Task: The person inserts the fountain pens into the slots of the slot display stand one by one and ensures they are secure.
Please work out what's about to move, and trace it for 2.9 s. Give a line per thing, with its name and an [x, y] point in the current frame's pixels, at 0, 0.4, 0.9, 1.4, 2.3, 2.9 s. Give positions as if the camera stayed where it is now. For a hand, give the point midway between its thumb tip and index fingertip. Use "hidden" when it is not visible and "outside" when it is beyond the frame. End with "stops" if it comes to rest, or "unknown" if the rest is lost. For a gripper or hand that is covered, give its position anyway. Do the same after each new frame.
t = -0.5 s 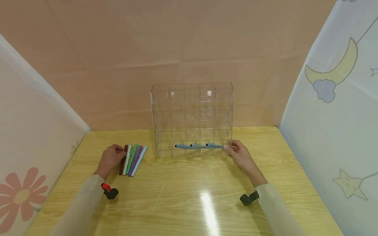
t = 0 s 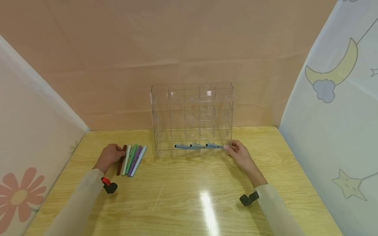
dark red fountain pen: [122, 160] [121, 161] [115, 161] [115, 156] [120, 153] [128, 149]
left hand: [123, 154] [123, 157] [117, 155] [114, 150] [117, 147] [126, 145]

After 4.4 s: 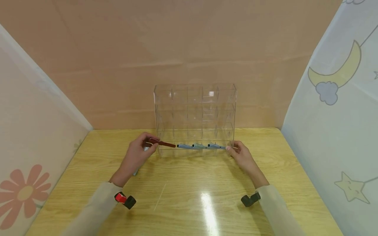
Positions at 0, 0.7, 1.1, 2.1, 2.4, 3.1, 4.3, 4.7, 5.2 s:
dark red fountain pen: [161, 143] [166, 145] [170, 145] [175, 147] stops
left hand: [160, 143] [167, 145] [170, 146] [174, 148] [173, 147] [168, 146] [151, 148] [142, 152] [129, 154]

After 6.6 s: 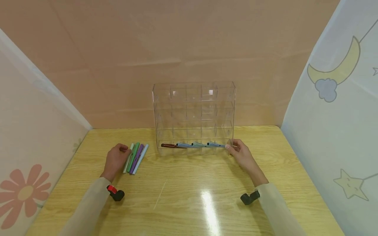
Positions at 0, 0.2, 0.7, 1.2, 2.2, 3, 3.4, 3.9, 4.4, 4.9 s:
pale mint fountain pen: [128, 159] [128, 159] [128, 158] [125, 160] [115, 154] [122, 143] [127, 143] [136, 143] [143, 144] [148, 144]
left hand: [129, 151] [130, 150] [130, 149] [131, 150] [118, 141] [116, 136] [121, 138] [130, 141] [138, 143] [145, 143]

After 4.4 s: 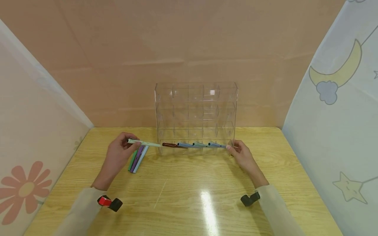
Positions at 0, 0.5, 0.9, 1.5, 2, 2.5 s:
pale mint fountain pen: [145, 143] [150, 143] [154, 144] [157, 145] [160, 145] [161, 145]
left hand: [139, 142] [146, 142] [150, 143] [153, 144] [156, 144] [160, 145]

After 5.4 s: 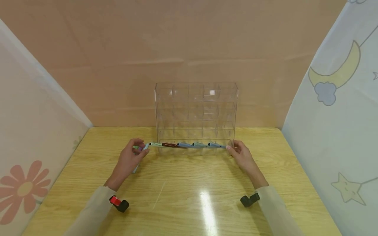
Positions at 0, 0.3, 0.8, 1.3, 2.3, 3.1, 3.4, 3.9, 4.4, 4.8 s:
green fountain pen: [136, 148] [136, 148] [136, 148] [136, 148] [136, 148] [131, 156] [126, 157] [122, 156] [118, 155] [119, 152]
left hand: [146, 146] [142, 146] [136, 147] [136, 146] [135, 149] [134, 149] [128, 149] [123, 148] [119, 145] [118, 142]

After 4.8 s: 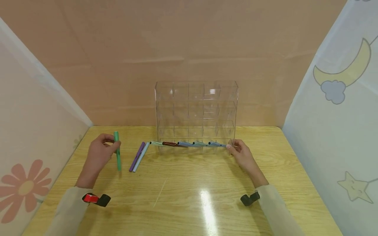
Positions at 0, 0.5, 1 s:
green fountain pen: [118, 151] [117, 145] [122, 139]
left hand: [118, 141] [116, 137] [121, 132]

